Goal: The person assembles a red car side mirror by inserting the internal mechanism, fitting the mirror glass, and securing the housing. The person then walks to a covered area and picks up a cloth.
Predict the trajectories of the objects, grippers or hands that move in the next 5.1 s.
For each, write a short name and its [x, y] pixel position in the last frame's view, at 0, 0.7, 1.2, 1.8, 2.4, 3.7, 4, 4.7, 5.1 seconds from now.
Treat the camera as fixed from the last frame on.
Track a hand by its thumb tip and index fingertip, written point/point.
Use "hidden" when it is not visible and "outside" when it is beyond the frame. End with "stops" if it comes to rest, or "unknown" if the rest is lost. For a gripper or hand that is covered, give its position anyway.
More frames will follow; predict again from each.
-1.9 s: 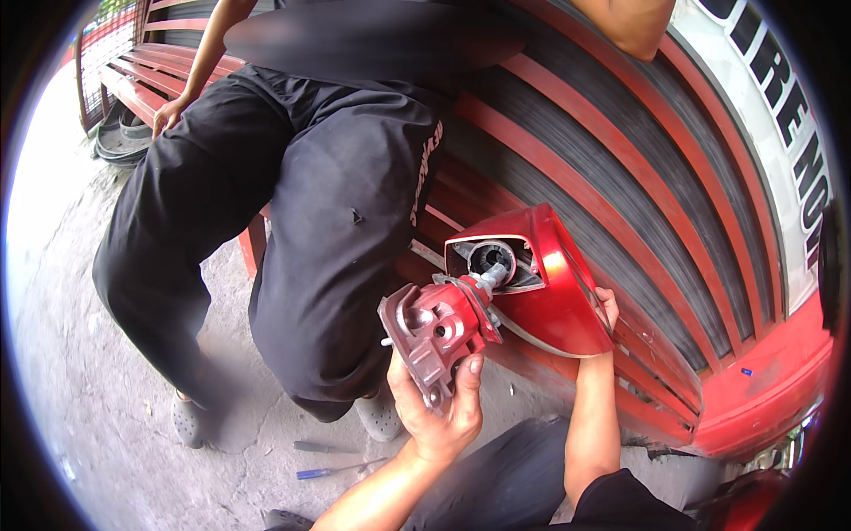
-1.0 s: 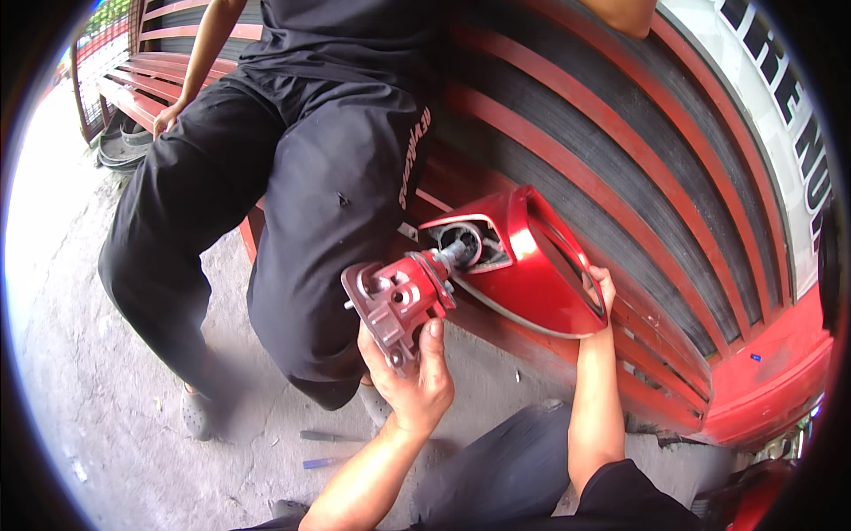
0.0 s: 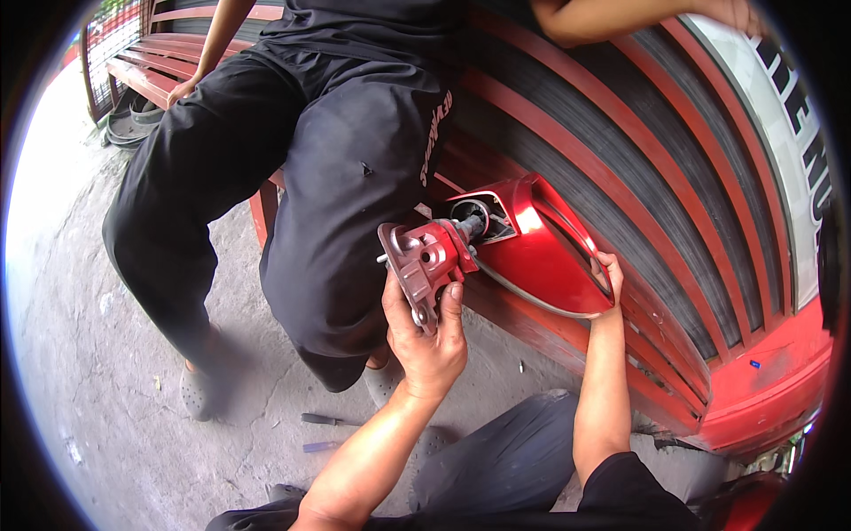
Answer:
red mirror mounting base with pivot: [425, 263] [419, 269] [416, 270] [435, 257] hidden [471, 176] [478, 183] [476, 216] [482, 196]
red side mirror housing: [535, 247] [538, 244] [552, 239] stops
left hand: [453, 287]/[402, 258] [452, 295]/[396, 266] [444, 296]/[401, 271] [453, 290]/[409, 258] [452, 223]/[424, 162] [258, 417]/[217, 363] [249, 408]/[216, 356] [255, 398]/[225, 354] [268, 372]/[240, 337]
right hand: [600, 252]/[587, 249] [603, 248]/[588, 247] [648, 244]/[643, 238] [471, 265]/[443, 251] [460, 177]/[408, 184] [517, 175]/[452, 174] [516, 182]/[450, 178] [500, 214]/[444, 213] [519, 230]/[466, 227]

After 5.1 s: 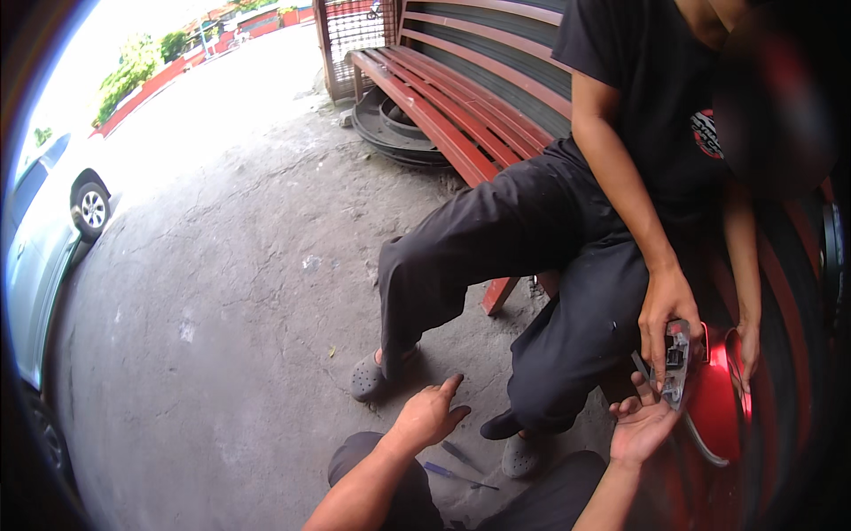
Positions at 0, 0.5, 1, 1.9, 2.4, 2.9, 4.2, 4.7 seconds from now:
left hand: [466, 413]/[456, 378] [360, 504]/[342, 480] unknown
right hand: [685, 395]/[657, 380] outside/[538, 528] outside unknown

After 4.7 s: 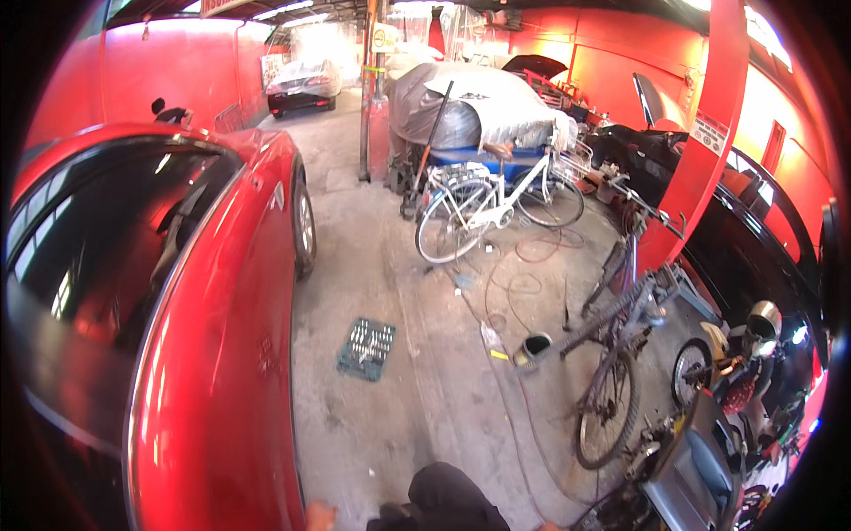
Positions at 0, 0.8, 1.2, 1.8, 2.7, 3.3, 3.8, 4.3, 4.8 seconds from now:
silver foil insulation sheet: [499, 104] [499, 104] [499, 104] [499, 104] [498, 101] [517, 115] [485, 87] [478, 54] [528, 46]
dirty gray rag: hidden [477, 88] [477, 88] [477, 88] [483, 98] [497, 57] [482, 97] [476, 96] hidden
left hand: [339, 504]/[329, 498] [313, 291]/[314, 292] [356, 160]/[352, 157] [444, 101]/[443, 96] [463, 91]/[464, 88] [472, 43]/[473, 47] [464, 30]/[465, 31] [458, 62]/[461, 63] [460, 60]/[465, 62]
right hand: [519, 509]/[524, 509] [417, 163]/[420, 165] [418, 171]/[421, 177] [466, 104]/[470, 106] [477, 96]/[488, 95] [494, 51]/[500, 52] [477, 92]/[486, 93] [474, 94]/[483, 94] [462, 36]/[475, 37]

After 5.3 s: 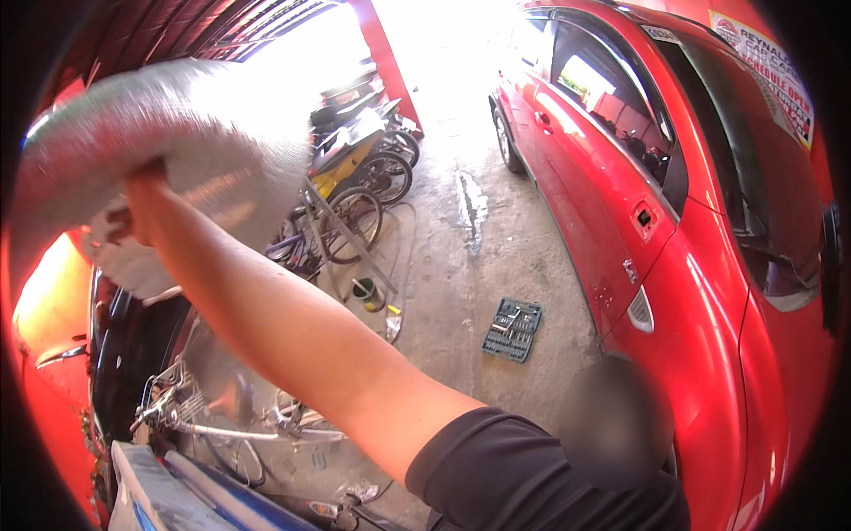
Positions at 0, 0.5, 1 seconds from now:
silver foil insulation sheet: [179, 159] [427, 153] [454, 144]
left hand: [73, 284]/[83, 276] [340, 147]/[353, 137] [413, 133]/[419, 125]
right hand: [150, 228]/[155, 233] [396, 148]/[393, 150] [427, 160]/[428, 158]

